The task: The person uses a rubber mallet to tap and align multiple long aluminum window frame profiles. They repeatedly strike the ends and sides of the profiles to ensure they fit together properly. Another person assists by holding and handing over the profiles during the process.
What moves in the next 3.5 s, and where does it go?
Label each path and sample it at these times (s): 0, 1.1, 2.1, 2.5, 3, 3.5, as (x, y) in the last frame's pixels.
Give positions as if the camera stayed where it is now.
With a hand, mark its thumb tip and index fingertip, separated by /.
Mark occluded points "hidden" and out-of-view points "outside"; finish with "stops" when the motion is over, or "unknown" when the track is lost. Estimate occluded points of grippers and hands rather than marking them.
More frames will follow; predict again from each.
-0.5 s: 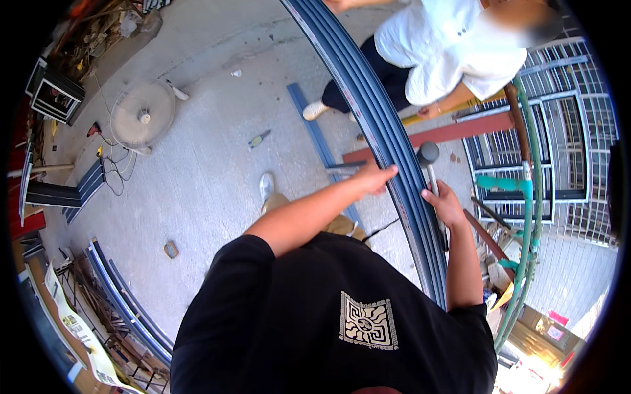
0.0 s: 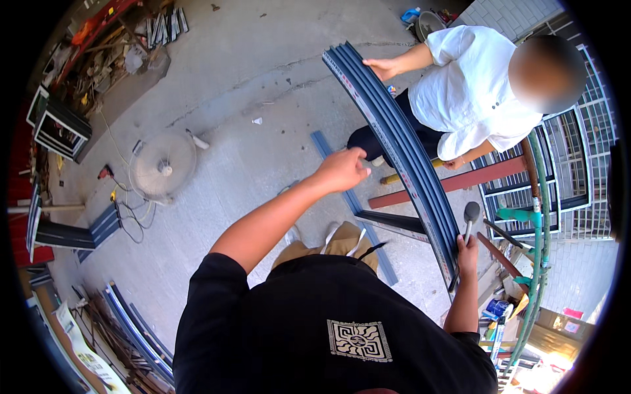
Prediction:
long blue-gray aluminum profiles: (411, 165) (394, 133) (397, 119) (385, 116) (377, 109) (377, 110)
black rubber mallet: (468, 229) (375, 216) (315, 82) (323, 79) stops
left hand: (368, 173)/(362, 157) (353, 80)/(347, 89) (365, 76)/(359, 82) (375, 81)/(367, 89) stops
right hand: (459, 234)/(460, 238) (379, 211)/(375, 217) (318, 66)/(321, 82) (330, 62)/(332, 75) (336, 67)/(335, 76) (337, 68)/(337, 75)

